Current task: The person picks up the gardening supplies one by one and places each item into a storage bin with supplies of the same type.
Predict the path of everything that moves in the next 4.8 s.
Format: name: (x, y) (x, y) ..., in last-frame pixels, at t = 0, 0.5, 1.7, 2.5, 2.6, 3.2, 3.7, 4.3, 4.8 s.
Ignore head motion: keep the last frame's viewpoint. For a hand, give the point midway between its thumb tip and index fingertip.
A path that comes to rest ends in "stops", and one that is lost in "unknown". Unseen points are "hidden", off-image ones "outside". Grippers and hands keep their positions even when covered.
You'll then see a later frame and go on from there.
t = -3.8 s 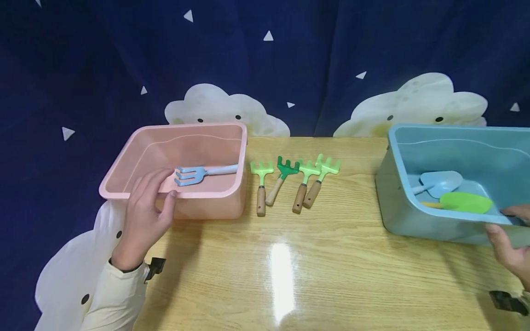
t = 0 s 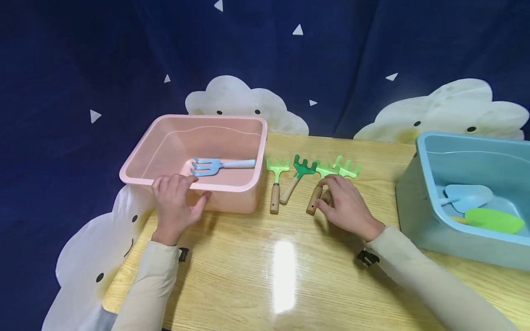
light green hand rake with wooden handle: (339, 178) (339, 178) (339, 183) (343, 178) (343, 178) (342, 179) (342, 180) (343, 180) (350, 173)
right hand: (321, 192) (338, 188) (344, 193) (347, 181) (347, 182) (347, 184) (346, 186) (347, 186) (352, 180)

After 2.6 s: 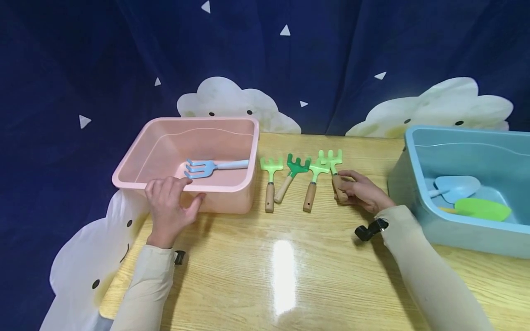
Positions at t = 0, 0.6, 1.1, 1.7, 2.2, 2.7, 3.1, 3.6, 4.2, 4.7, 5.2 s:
light green hand rake with wooden handle: (335, 175) (334, 176) (334, 176) (335, 176) (342, 169) (341, 165) (331, 164) (317, 176) (314, 176) (311, 171) (310, 155)
right hand: (340, 178) (340, 180) (339, 182) (340, 183) (345, 177) (343, 173) (334, 175) (324, 186) (323, 188) (322, 183) (321, 169)

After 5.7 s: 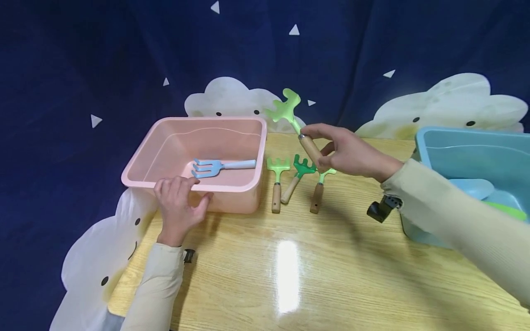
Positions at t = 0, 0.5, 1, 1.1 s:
light green hand rake with wooden handle: (301, 134) (274, 121) (235, 123) (230, 124)
right hand: (313, 148) (286, 135) (249, 135) (245, 135)

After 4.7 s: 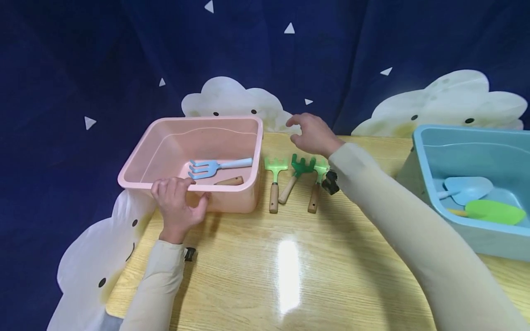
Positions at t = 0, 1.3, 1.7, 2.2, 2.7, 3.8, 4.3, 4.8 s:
right hand: (293, 131) (325, 185) (324, 187) (318, 191) (319, 190) (328, 185) stops

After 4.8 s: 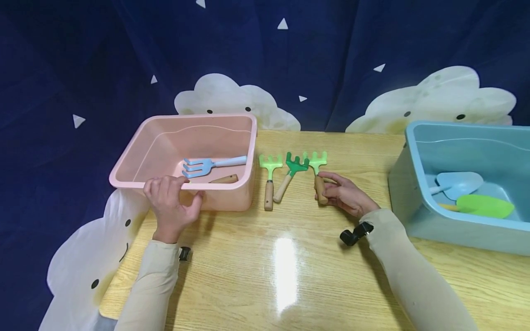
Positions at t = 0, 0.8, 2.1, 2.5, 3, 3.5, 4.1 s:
light green hand rake with wooden handle: (317, 176) (318, 175) (328, 174) (328, 177) (333, 178) (329, 174) (313, 176)
right hand: (323, 183) (323, 182) (333, 185) (333, 189) (341, 191) (337, 188) (322, 192)

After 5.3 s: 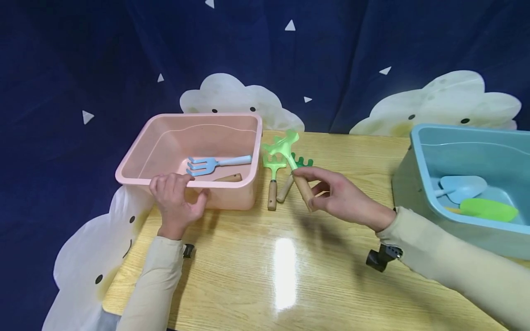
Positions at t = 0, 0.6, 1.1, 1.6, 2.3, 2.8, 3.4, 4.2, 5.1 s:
light green hand rake with wooden handle: (296, 170) (289, 161) (285, 146) (276, 139) (262, 135) (239, 132) (224, 135) (216, 135) (211, 138)
right hand: (305, 189) (299, 177) (294, 159) (285, 152) (271, 149) (243, 146) (234, 149) (233, 146) (228, 149)

